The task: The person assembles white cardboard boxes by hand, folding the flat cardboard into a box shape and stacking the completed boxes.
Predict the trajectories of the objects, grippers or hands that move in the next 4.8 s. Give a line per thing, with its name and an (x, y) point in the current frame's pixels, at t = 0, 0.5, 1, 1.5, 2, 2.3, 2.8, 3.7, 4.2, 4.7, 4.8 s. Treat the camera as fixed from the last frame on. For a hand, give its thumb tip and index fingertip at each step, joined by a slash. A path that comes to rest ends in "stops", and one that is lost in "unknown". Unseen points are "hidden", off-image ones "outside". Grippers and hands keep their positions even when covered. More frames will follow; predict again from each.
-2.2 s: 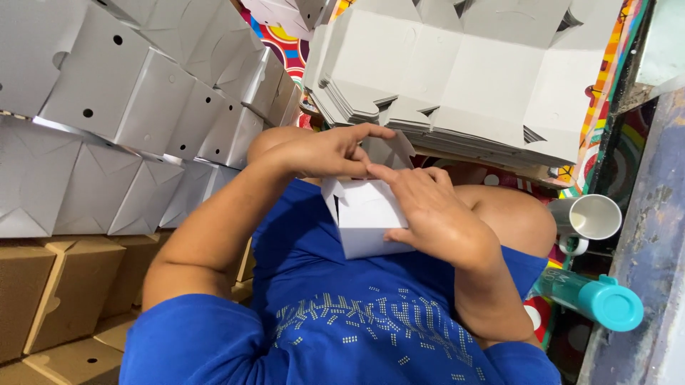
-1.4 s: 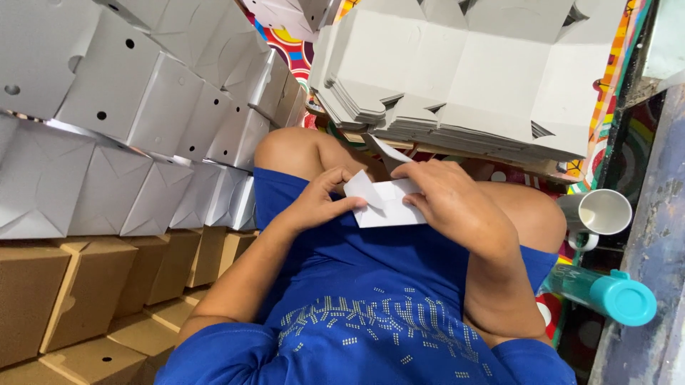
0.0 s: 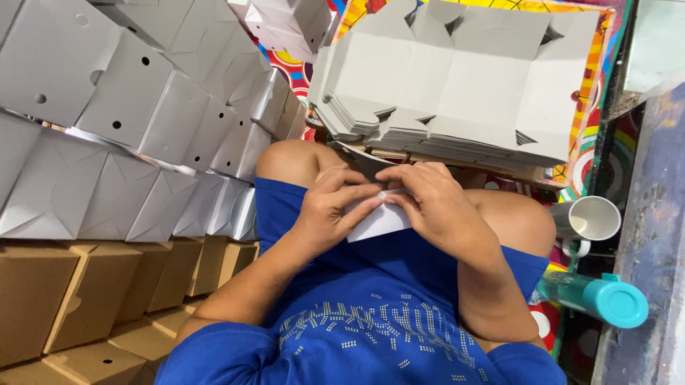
white cardboard box: (377, 205) (395, 141) (399, 122) (434, 135) (442, 127) (444, 126) (436, 129) (435, 171) (435, 184) stops
left hand: (377, 200)/(382, 187) (326, 172)/(416, 169) (328, 150)/(396, 126) (367, 158)/(428, 141) (388, 152)/(443, 139) (388, 149)/(442, 140) (386, 147)/(446, 143) (406, 250)/(363, 130) (406, 252)/(394, 146) stops
right hand: (383, 197)/(379, 174) (422, 185)/(432, 178) (521, 229)/(510, 213) (487, 192)/(512, 151) (471, 166)/(498, 144) (477, 175)/(510, 150) (455, 183)/(502, 144) (504, 236)/(516, 163) (507, 183)/(497, 165) (504, 188)/(469, 190) (504, 190)/(463, 190)

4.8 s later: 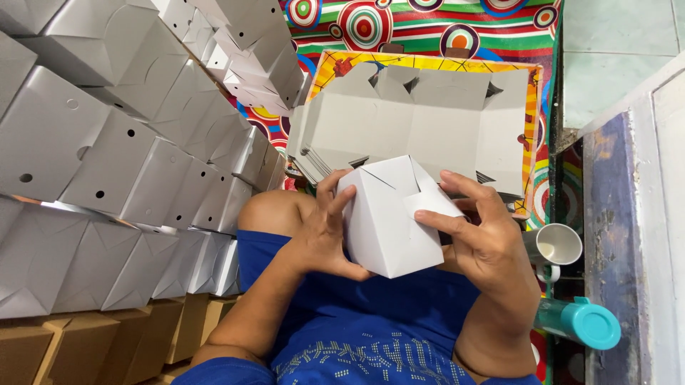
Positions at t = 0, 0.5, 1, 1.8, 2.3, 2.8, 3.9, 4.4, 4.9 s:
white cardboard box: (396, 215) (388, 218) (377, 214) (375, 198) (365, 190) (361, 190) (362, 190) (371, 139) (191, 156)
left hand: (376, 278)/(355, 185) (382, 266)/(367, 203) (352, 252)/(350, 163) (383, 233)/(324, 170) (370, 207)/(315, 152) (365, 218)/(313, 153) (338, 224)/(288, 143) (386, 223)/(314, 159) (275, 222)/(118, 262)
right hand: (450, 215)/(416, 219) (418, 221)/(435, 174) (402, 250)/(415, 170) (385, 226)/(416, 160) (372, 221)/(393, 163) (366, 216)/(394, 162) (388, 203)/(414, 149) (393, 168)/(432, 145) (383, 174)/(392, 142)

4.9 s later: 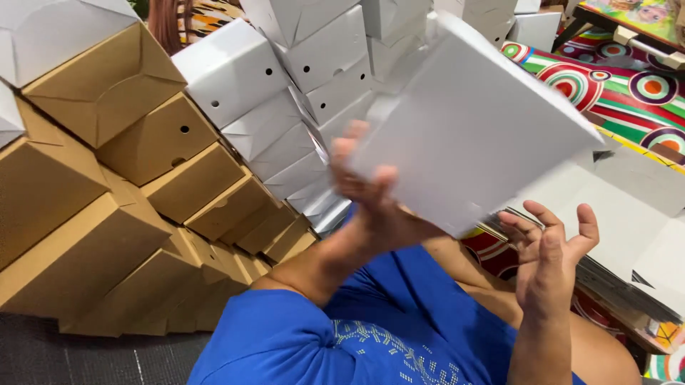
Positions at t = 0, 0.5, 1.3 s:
white cardboard box: (469, 126) (184, 5) (187, 11)
left hand: (468, 210)/(393, 168) (299, 1)/outside outside/(133, 6)
right hand: (555, 231)/(575, 210) (530, 222)/(551, 204) (488, 235)/(500, 210)

